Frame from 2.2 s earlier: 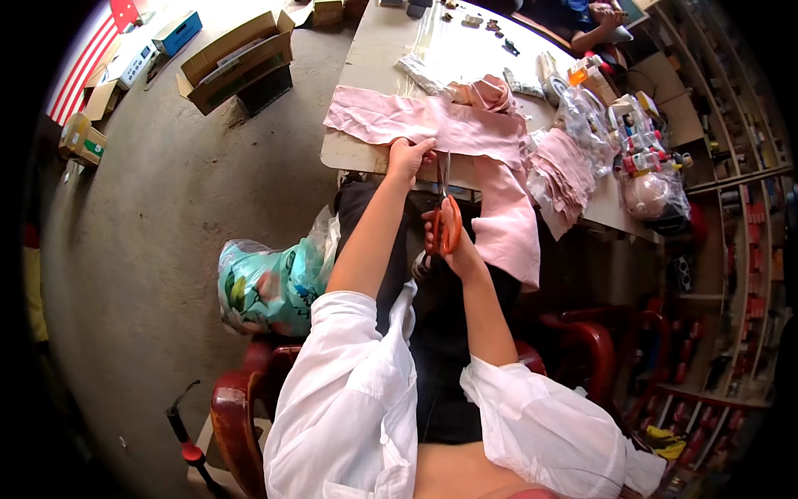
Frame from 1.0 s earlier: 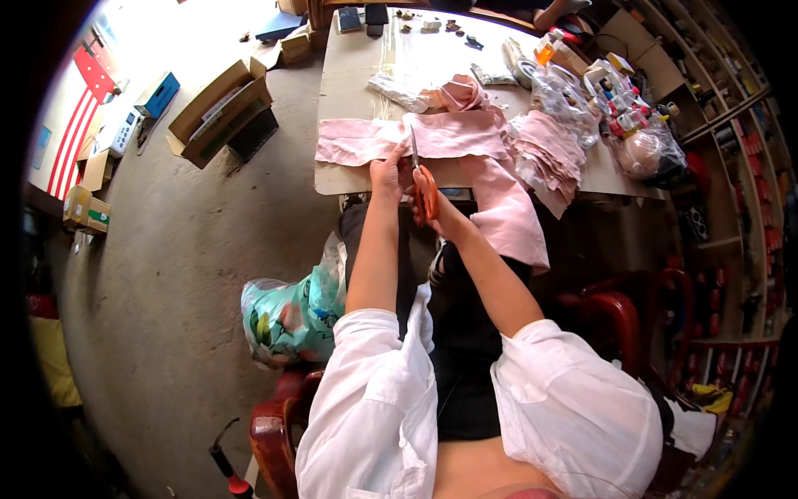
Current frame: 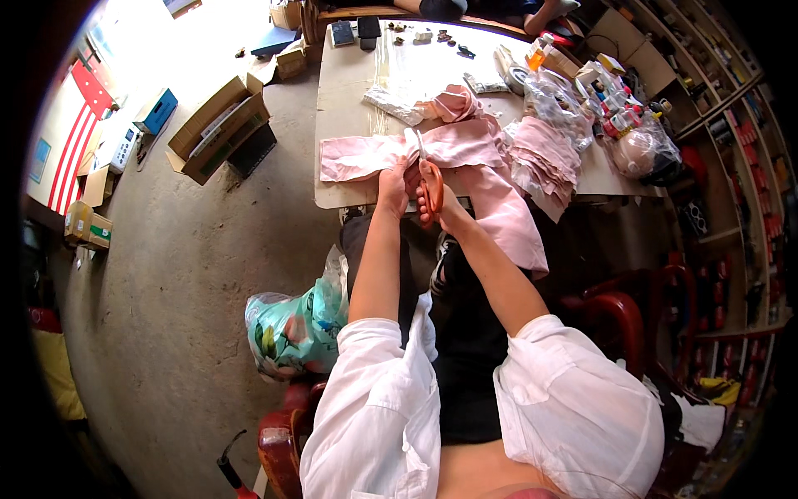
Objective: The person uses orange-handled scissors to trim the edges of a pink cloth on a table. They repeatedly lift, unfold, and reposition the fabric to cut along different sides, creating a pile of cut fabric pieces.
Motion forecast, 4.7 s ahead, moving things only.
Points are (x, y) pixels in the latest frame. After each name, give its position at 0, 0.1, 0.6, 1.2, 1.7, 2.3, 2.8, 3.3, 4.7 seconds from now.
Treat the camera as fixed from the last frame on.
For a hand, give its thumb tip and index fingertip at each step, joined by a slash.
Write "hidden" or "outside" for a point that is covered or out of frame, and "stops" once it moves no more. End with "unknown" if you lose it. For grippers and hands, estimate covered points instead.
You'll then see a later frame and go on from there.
orange-handled scissors: (426, 167) (427, 174) (420, 184) (430, 168) (433, 158) (434, 162) (433, 162) (428, 157) (428, 166)
narrow pink cloth strip: (407, 148) (407, 149) (404, 153) (407, 156) (409, 156) (399, 155) (398, 157) (391, 159) (394, 163)
left hand: (403, 156)/(415, 155) (402, 155)/(416, 152) (402, 155)/(416, 155) (410, 163)/(427, 161) (413, 164)/(425, 167) (428, 177)/(410, 162) (424, 172)/(420, 171) (402, 165)/(393, 164) (423, 184)/(419, 178)
right hand: (425, 168)/(421, 194) (423, 169)/(424, 197) (414, 180)/(418, 209) (426, 166)/(426, 193) (437, 153)/(427, 181) (435, 158)/(433, 187) (434, 153)/(436, 187) (434, 151)/(434, 185) (430, 158)/(433, 190)

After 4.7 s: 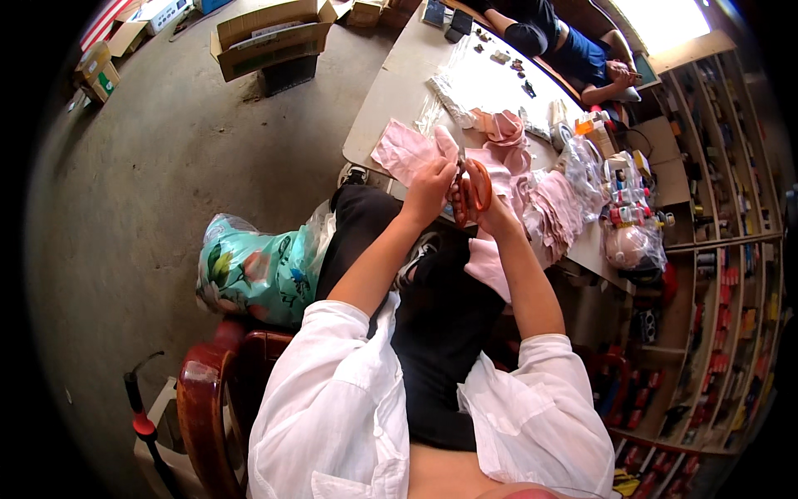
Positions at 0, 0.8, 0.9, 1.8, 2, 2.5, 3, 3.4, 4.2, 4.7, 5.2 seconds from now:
orange-handled scissors: (465, 168) (480, 171) (477, 170) (493, 165) (488, 172) (543, 123) (603, 112) (617, 157) (583, 213) (560, 256) (516, 297)
narrow pink cloth strip: (433, 150) (445, 158) (443, 158) (442, 168) (442, 163) (488, 153) (554, 124) (568, 148) (546, 200) (558, 208) (558, 208)
large pink cloth: (509, 185) (509, 185) (509, 185) (509, 185) (509, 185) (509, 185) (509, 185) (509, 185) (509, 185) (509, 185) (592, 239)
left hand: (449, 182)/(450, 175) (443, 186)/(452, 180) (444, 186)/(452, 181) (439, 184)/(444, 177) (447, 187)/(450, 181) (430, 166)/(438, 164) (420, 165)/(426, 167) (420, 170)/(425, 173) (417, 169)/(420, 173) (430, 182)/(431, 190) (469, 191)/(472, 184)
right hand: (471, 163)/(457, 192) (497, 163)/(469, 190) (495, 163)/(469, 191) (486, 154)/(480, 178) (460, 164)/(460, 175) (521, 126)/(527, 136) (592, 107)/(593, 113) (608, 155)/(608, 158) (571, 211)/(572, 216) (547, 246)/(546, 249) (505, 295)/(506, 296)

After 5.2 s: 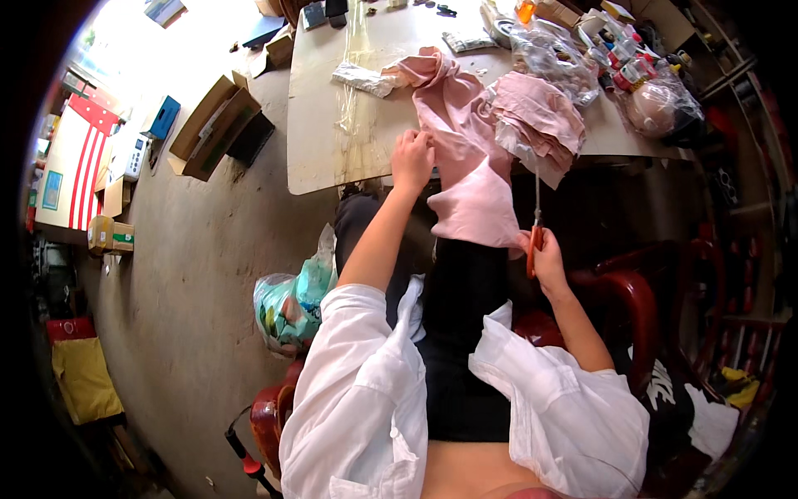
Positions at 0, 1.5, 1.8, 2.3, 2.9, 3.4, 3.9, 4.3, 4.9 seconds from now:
orange-handled scissors: (536, 230) (553, 233) (525, 263) (514, 226) (477, 239) (481, 243) (481, 193) (465, 184) (476, 209)
large pink cloth: (465, 152) (423, 191) (416, 202) (417, 195) (428, 176) (423, 169) (400, 160) (364, 166) (355, 156)
left hand: (429, 147)/(428, 139) (369, 176)/(379, 175) (364, 218)/(369, 218) (381, 199)/(360, 179) (447, 96)/(424, 58) (416, 68)/(423, 62) (324, 13)/(327, 3) (226, 42)/(225, 32) (190, 52)/(185, 52)
right hand: (519, 234)/(526, 232) (526, 250)/(538, 244) (509, 273)/(521, 273) (495, 238)/(505, 231) (467, 256)/(481, 242) (468, 260)/(488, 248) (462, 206)/(477, 202) (449, 192)/(460, 197) (464, 228)/(474, 218)

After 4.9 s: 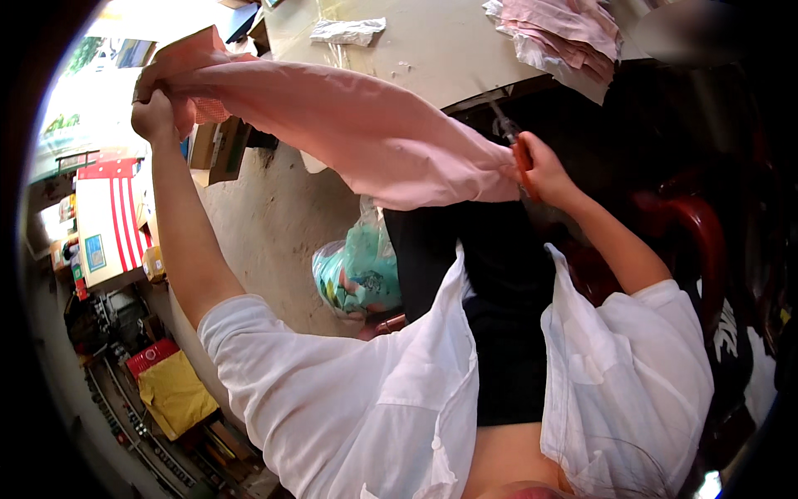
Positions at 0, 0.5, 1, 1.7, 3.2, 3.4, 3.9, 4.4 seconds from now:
orange-handled scissors: (515, 142) (632, 67) (594, 50) (618, 59) (547, 132) (549, 135) (623, 148) (655, 183)
large pink cloth: (349, 125) (391, 108) (437, 78) (427, 102) (406, 133) (399, 132) (440, 181) (454, 184)
left hand: (156, 91)/(152, 91) (152, 107)/(153, 100) (345, 73)/(343, 75) (402, 149)/(413, 138) (472, 181)/(475, 172) (474, 186)/(477, 170) (492, 278)/(499, 246) (559, 322)/(563, 313)
right hand: (504, 166)/(515, 153) (626, 102)/(612, 95) (581, 66)/(574, 67) (611, 88)/(596, 80) (537, 157)/(552, 153) (547, 154)/(554, 144) (616, 185)/(618, 167) (650, 220)/(651, 199)

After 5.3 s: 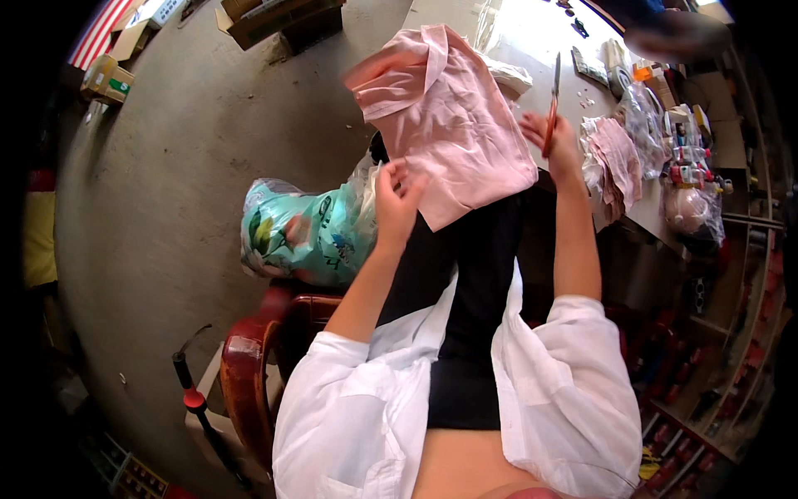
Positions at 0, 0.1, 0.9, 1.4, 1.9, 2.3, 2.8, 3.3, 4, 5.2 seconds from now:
orange-handled scissors: (552, 110) (564, 145) (539, 170) (600, 92) hidden hidden hidden (604, 43) (551, 248) (540, 215)
large pink cloth: (449, 128) (451, 130) (452, 130) (472, 84) outside outside (254, 2) (474, 86) (479, 103) (475, 106)
left hand: (421, 177)/(405, 161) (437, 209)/(412, 189) (446, 219)/(426, 199) (398, 104)/(399, 89) unknown
right hand: (535, 112)/(532, 114) (540, 147)/(543, 149) (519, 177)/(531, 175) (578, 85)/(581, 93) unknown

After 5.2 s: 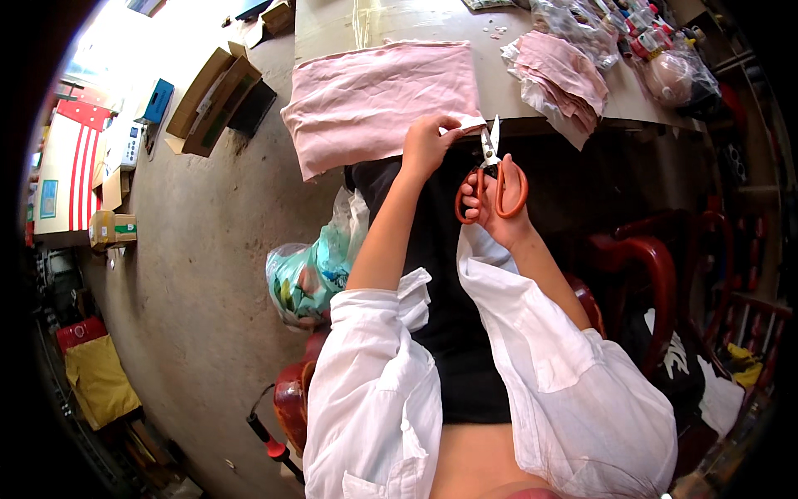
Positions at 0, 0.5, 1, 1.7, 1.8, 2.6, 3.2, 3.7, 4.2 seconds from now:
left hand: (460, 133)/(455, 125) (446, 122)/(450, 119) (458, 124)/(454, 121) (467, 135)/(463, 133) (470, 134)/(466, 134) outside (401, 185)/(433, 190) (460, 120)/(465, 122) (469, 124)/(472, 134)
right hand: (512, 155)/(475, 181) (509, 158)/(471, 184) (504, 166)/(466, 196) (503, 153)/(463, 177) (504, 153)/(463, 176) (517, 157)/(477, 179) (516, 158)/(476, 182) (514, 165)/(474, 187) (533, 165)/(471, 171)

